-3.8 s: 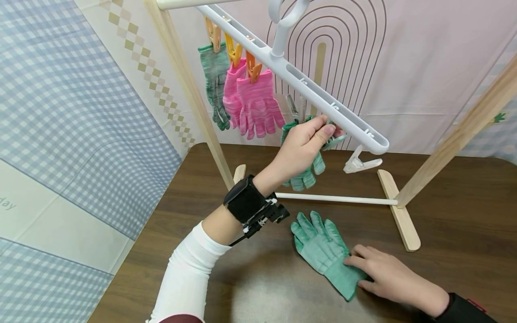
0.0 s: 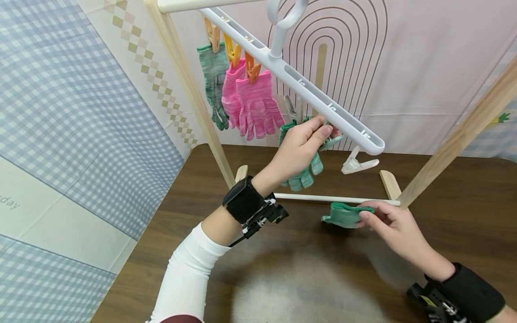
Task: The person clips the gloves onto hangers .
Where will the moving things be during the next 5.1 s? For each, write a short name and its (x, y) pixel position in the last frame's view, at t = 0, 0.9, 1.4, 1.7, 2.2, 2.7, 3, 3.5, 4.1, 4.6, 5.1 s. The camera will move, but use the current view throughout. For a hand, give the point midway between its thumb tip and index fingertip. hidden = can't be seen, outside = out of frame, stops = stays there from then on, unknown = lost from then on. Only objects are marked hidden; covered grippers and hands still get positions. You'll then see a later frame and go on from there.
white plastic clip hanger: (281, 70) (281, 72) (281, 75) (282, 77) (287, 77) (292, 77) (292, 76) (290, 75) (280, 76) (273, 74) (269, 72)
left hand: (336, 129) (338, 130) (341, 130) (343, 128) (357, 122) (371, 114) (374, 106) (368, 111) (349, 119) (338, 122) (331, 122)
right hand: (362, 212) (361, 201) (362, 200) (362, 201) (362, 201) (364, 202) (365, 202) (363, 202) (361, 203) stops

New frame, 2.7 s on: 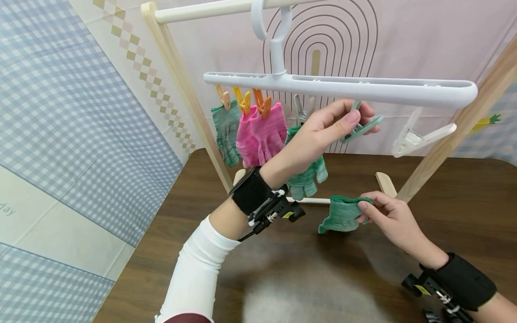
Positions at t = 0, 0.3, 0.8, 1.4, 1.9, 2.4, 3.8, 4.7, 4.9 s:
green work glove: (343, 214) (343, 215) (342, 214) (340, 214) (337, 211) (340, 217) (315, 206) (315, 195) (315, 192)
white plastic clip hanger: (287, 83) (287, 82) (285, 81) (276, 81) (269, 79) (265, 78) stops
left hand: (364, 118) (367, 110) (361, 115) (344, 122) (333, 125) (326, 126) (320, 127) stops
right hand: (360, 203) (361, 203) (360, 204) (357, 204) (356, 203) (355, 203) (334, 196) (327, 180) (326, 179)

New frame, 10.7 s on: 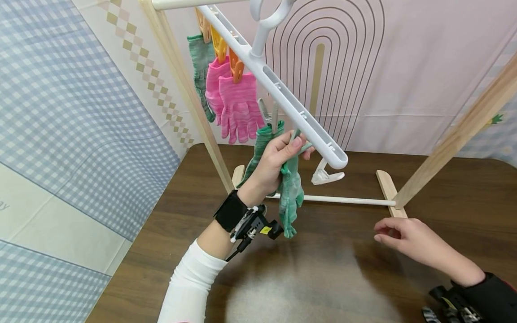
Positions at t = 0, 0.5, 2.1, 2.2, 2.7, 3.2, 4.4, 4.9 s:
gray and black striped glove: (432, 315) (432, 315) (432, 315) (432, 315) (432, 315) (425, 317) (397, 297) (382, 280)
right hand: (375, 234) (381, 245) (404, 292) (406, 292) (431, 311) outside (376, 264) (366, 242)

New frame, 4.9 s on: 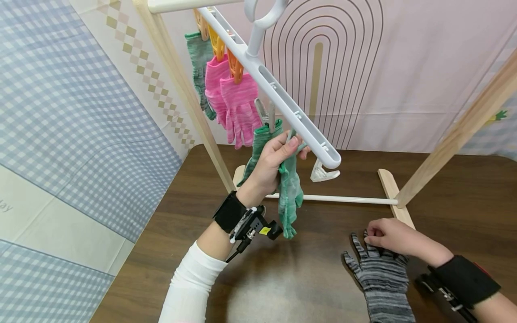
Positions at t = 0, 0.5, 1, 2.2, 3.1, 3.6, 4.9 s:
gray and black striped glove: (383, 276) (369, 262) (366, 261) (362, 263) stops
white plastic clip hanger: (257, 69) (256, 69) (259, 70) (258, 71) (256, 69) (258, 71) (244, 76)
left hand: (300, 144) (300, 144) (301, 144) (300, 145) (299, 143) (304, 143) (307, 133)
right hand: (368, 240) (366, 229) (367, 229) (383, 269) (377, 278) (373, 274) (379, 267)

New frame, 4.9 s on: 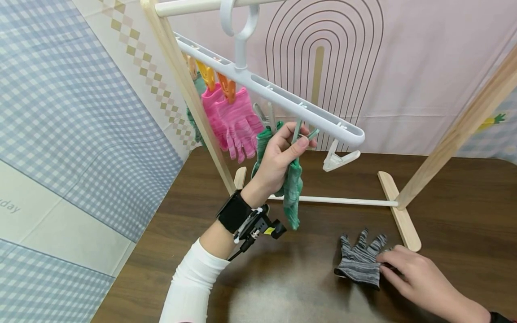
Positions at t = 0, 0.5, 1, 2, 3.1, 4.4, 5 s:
green work glove: (293, 189) (295, 188) (310, 180) (317, 182) stops
white plastic clip hanger: (248, 79) (254, 80) (258, 82) (261, 80) stops
left hand: (309, 134) (312, 136) (314, 135) (311, 140) (356, 156) (375, 129) (387, 112)

